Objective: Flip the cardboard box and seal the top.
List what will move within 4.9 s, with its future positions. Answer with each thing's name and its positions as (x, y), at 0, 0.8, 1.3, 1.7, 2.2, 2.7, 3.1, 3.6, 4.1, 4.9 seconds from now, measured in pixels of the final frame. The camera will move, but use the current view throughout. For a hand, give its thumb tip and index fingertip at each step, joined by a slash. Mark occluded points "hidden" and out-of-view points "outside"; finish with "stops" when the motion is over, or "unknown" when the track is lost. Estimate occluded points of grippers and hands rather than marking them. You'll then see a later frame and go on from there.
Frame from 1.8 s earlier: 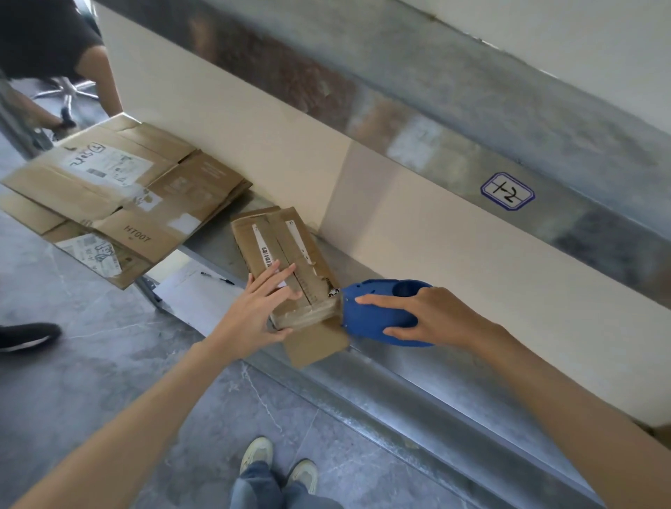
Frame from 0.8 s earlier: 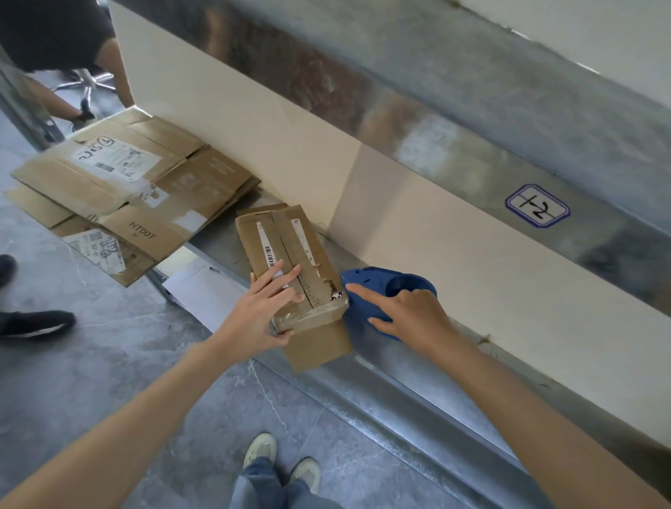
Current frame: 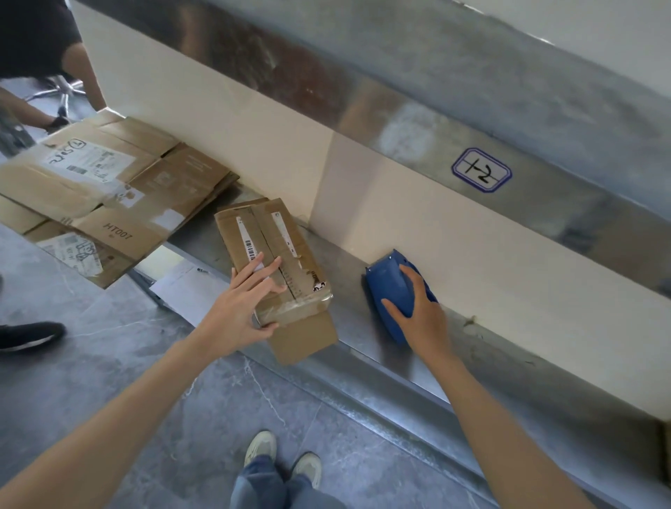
left hand: (281, 324)/(283, 291) (294, 319)/(284, 287) (283, 319)/(281, 286) (271, 307)/(269, 289) (263, 311)/(269, 288) (256, 314)/(266, 291) (267, 308)/(268, 293) (284, 300)/(270, 294) (273, 320)/(269, 284) (249, 261)/(238, 207)
right hand: (384, 298)/(402, 267) (321, 310)/(318, 263) (316, 303)/(308, 269) (312, 297)/(306, 277) (323, 285)/(307, 275) (329, 282)/(309, 275) (314, 286)/(308, 279) (293, 296)/(309, 279) (323, 304)/(309, 276) (346, 283)/(326, 263)

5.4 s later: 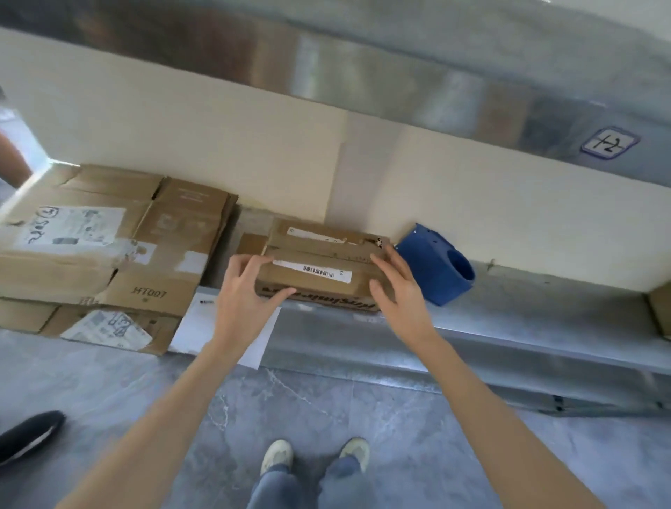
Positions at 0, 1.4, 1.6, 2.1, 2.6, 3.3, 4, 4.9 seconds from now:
small brown cardboard box: (320, 267) (300, 291) (307, 303) (354, 309) (360, 301) (349, 271) (350, 264) (350, 264)
left hand: (293, 290)/(274, 260) (269, 356)/(247, 271) (289, 373)/(253, 297) (378, 364)/(303, 323) (360, 344)/(328, 319) (358, 305)/(334, 277) (358, 300)/(321, 274) (351, 305)/(334, 276)
right hand: (370, 281)/(371, 256) (347, 306)/(336, 242) (344, 301)/(332, 243) (371, 316)/(357, 262) (391, 319)/(362, 277) (381, 274)/(363, 250) (430, 264)/(425, 235) (429, 267)/(427, 226)

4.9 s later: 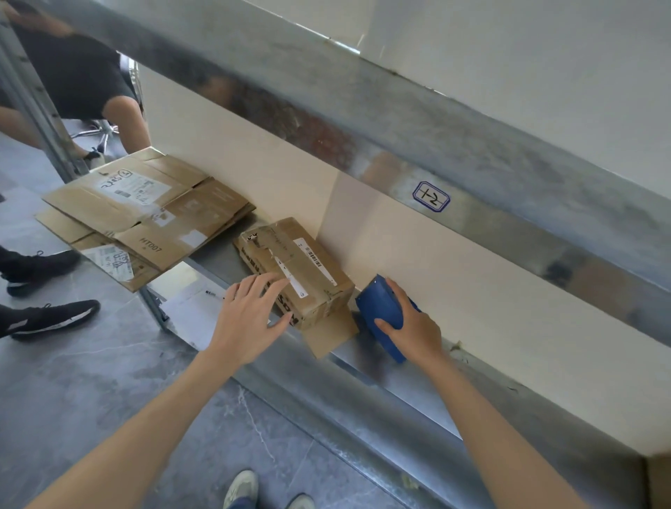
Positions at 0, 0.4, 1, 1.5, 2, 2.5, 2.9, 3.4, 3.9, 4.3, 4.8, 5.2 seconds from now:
small brown cardboard box: (296, 277) (296, 277) (296, 277) (296, 277) (296, 277) (291, 271) (287, 269) (284, 266) (288, 269) (284, 276) (274, 283) (278, 284)
blue tape dispenser: (387, 316) (406, 314) (369, 322) (394, 326) (387, 318) (383, 314) (382, 311) (380, 312) (380, 308) (369, 313) (338, 324) (377, 317)
left hand: (288, 313)/(284, 283) (319, 295)/(320, 270) (314, 302)/(329, 301) (303, 326)/(305, 308) (295, 320)/(299, 295) (294, 318)/(297, 302) (295, 311)/(291, 306) (300, 319)/(290, 305) (310, 328)/(299, 301) (300, 332)/(303, 302) (273, 337)/(281, 310) (273, 338)/(281, 312)
right hand: (379, 315)/(389, 277) (396, 327)/(392, 286) (362, 344)/(344, 305) (393, 337)/(378, 296) (382, 332)/(366, 292) (380, 331)/(362, 290) (381, 327)/(361, 286) (378, 327)/(361, 286) (375, 323)/(359, 282) (364, 326)/(347, 285) (335, 337)/(321, 301) (371, 327)/(357, 294)

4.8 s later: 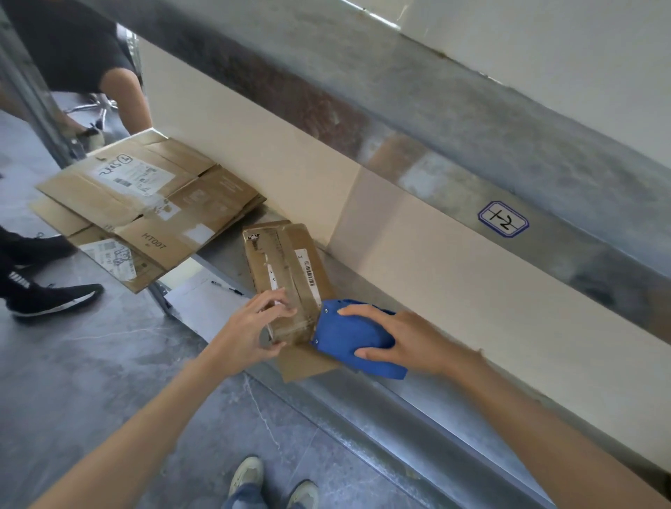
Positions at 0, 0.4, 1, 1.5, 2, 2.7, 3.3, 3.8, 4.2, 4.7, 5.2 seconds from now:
blue tape dispenser: (360, 337) (401, 331) (395, 317) (373, 298) (389, 312) (385, 312) (399, 310) stops
left hand: (286, 344)/(295, 316) (286, 345)/(295, 318) (288, 344)/(296, 315) (289, 344)/(296, 314) (287, 345)/(295, 313) (300, 344)/(295, 315) (295, 335)/(293, 309) (297, 328)/(295, 312) (288, 325)/(294, 308) (281, 328)/(288, 317) (272, 331)/(287, 315)
right hand: (355, 350)/(341, 311) (394, 339)/(379, 303) (380, 324)/(368, 288) (360, 304)/(360, 267) (375, 318)/(390, 287) (371, 309)/(391, 268) (324, 325)/(322, 291) (310, 320)/(319, 298) (319, 301)/(321, 299) (333, 310)/(322, 294) (341, 310)/(324, 294)

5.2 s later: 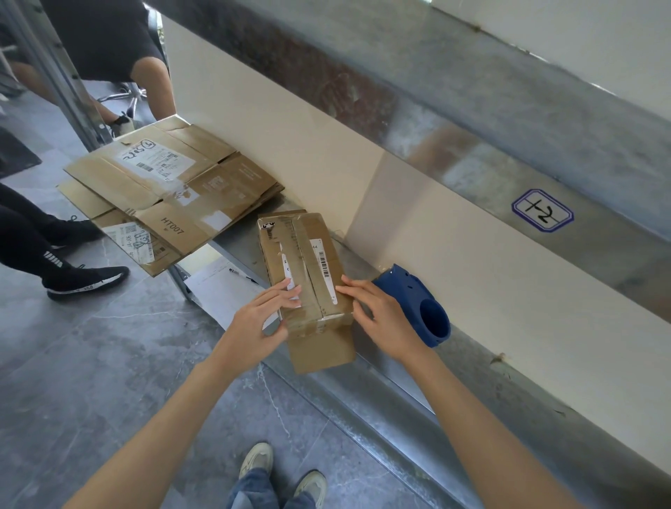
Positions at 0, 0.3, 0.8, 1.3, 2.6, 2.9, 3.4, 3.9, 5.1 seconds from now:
small brown cardboard box: (305, 282) (305, 282) (306, 282) (306, 281) (319, 276) (312, 271) stops
left hand: (284, 321)/(300, 307) (291, 323)/(302, 305) (302, 333)/(301, 304) (312, 328)/(299, 299) (323, 330)/(313, 284) (308, 302)/(309, 268) (278, 266)/(283, 225) (279, 281)/(287, 223) (262, 278)/(264, 231)
right hand: (355, 304)/(338, 287) (355, 302)/(340, 288) (346, 317)/(339, 286) (328, 322)/(338, 291) (367, 300)/(357, 283) (364, 308)/(360, 275) (323, 335)/(359, 280) (302, 302)/(371, 275) (320, 327)/(370, 296)

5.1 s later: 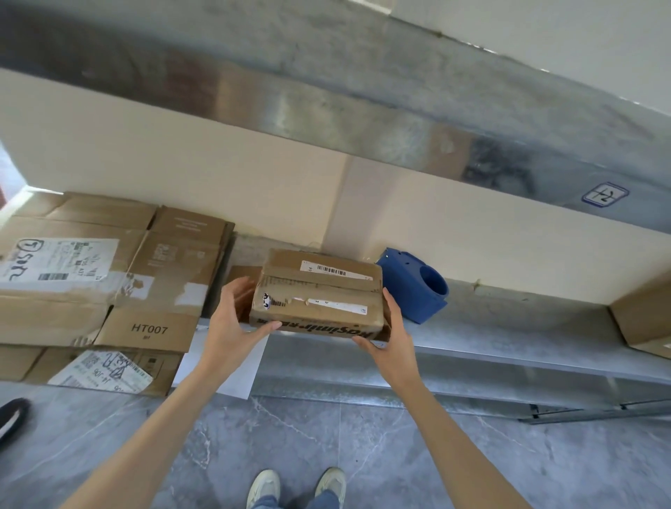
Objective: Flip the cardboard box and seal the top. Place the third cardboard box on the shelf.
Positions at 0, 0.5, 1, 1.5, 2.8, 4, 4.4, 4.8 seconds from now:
small brown cardboard box: (319, 295) (330, 283) (344, 270) (357, 299) outside outside outside outside
left hand: (279, 327)/(255, 281) (282, 295)/(262, 251) (290, 278)/(259, 228) (299, 313)/(261, 240) (548, 330)/(536, 272) (622, 318)/(584, 282) (616, 316)/(599, 279) (608, 318)/(551, 277)
right hand: (354, 340)/(383, 291) (378, 294)/(392, 269) (388, 294)/(418, 248) (404, 269)/(429, 253) (663, 335)/outside (657, 319)/(658, 302) outside/(667, 300) (616, 295)/(613, 257)

